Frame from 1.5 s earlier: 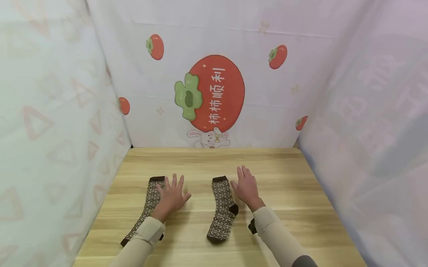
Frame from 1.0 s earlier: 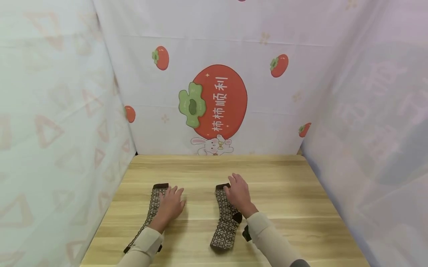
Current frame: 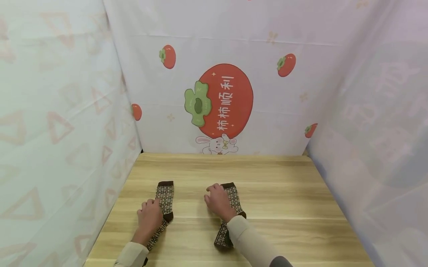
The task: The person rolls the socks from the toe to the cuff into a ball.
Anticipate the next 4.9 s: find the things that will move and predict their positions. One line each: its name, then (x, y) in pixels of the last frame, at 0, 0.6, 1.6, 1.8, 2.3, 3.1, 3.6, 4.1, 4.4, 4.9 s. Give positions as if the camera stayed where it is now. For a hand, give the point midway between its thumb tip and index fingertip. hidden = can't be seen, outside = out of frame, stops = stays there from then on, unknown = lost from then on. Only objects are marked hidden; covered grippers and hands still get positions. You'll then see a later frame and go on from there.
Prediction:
left hand: (157, 207) (149, 222) (145, 233) (145, 233) (145, 234) (145, 233) (146, 233) (146, 234) (147, 234) (151, 233)
right hand: (206, 194) (192, 197) (172, 204) (172, 206) (171, 198) (168, 199) (173, 202) (173, 203) (171, 200) (173, 195)

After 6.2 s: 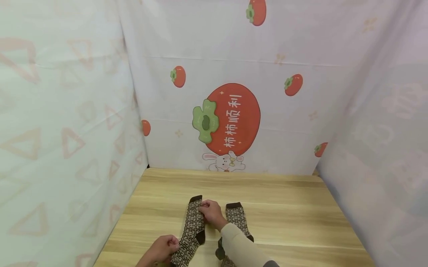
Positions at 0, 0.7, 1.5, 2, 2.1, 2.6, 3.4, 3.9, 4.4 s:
brown patterned sock: (192, 231) (204, 230) (225, 228) (227, 227) (229, 228) (238, 230) (240, 233) stops
left hand: (178, 250) (192, 249) (216, 247) (220, 246) (222, 246) (230, 248) (235, 256) (232, 257) (231, 258)
right hand: (199, 209) (211, 207) (230, 203) (232, 202) (233, 203) (241, 206) (242, 209) stops

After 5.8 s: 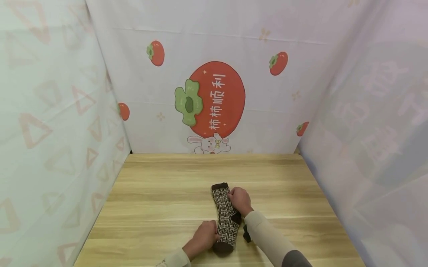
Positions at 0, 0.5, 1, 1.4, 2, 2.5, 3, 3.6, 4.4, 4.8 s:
left hand: (218, 238) (220, 240) (227, 247) (228, 254) (225, 258) (225, 255) (225, 250) (225, 247) stops
right hand: (229, 197) (230, 198) (230, 198) (230, 198) (230, 201) (228, 208) (226, 213) (227, 222) (224, 233) (226, 241)

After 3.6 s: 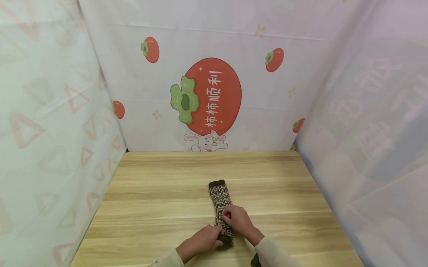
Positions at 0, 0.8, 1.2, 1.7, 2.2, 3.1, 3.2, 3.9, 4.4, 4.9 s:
right hand: (224, 219) (222, 230) (224, 238) (226, 241) (223, 243) (225, 246) (225, 246) (227, 244) (227, 244) (223, 248)

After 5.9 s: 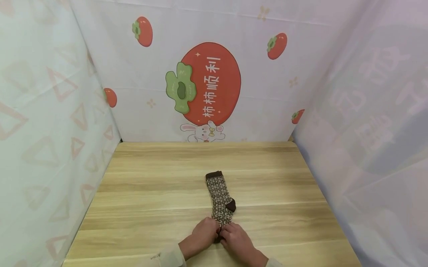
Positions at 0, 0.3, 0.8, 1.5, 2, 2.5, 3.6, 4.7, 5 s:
left hand: (216, 239) (215, 242) (216, 236) (216, 233) (217, 227) (217, 225) (217, 231) (216, 227) (217, 226)
right hand: (220, 240) (220, 241) (220, 237) (221, 233) (222, 229) stops

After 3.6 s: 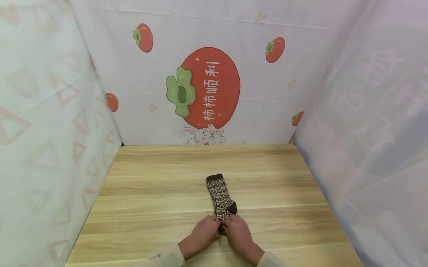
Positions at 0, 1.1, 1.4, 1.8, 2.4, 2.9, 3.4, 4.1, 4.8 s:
left hand: (218, 234) (217, 229) (218, 228) (219, 227) (219, 226) (220, 222) stops
right hand: (224, 229) (224, 232) (224, 230) (225, 229) (224, 226) (225, 222) (227, 221) (229, 220) (227, 226)

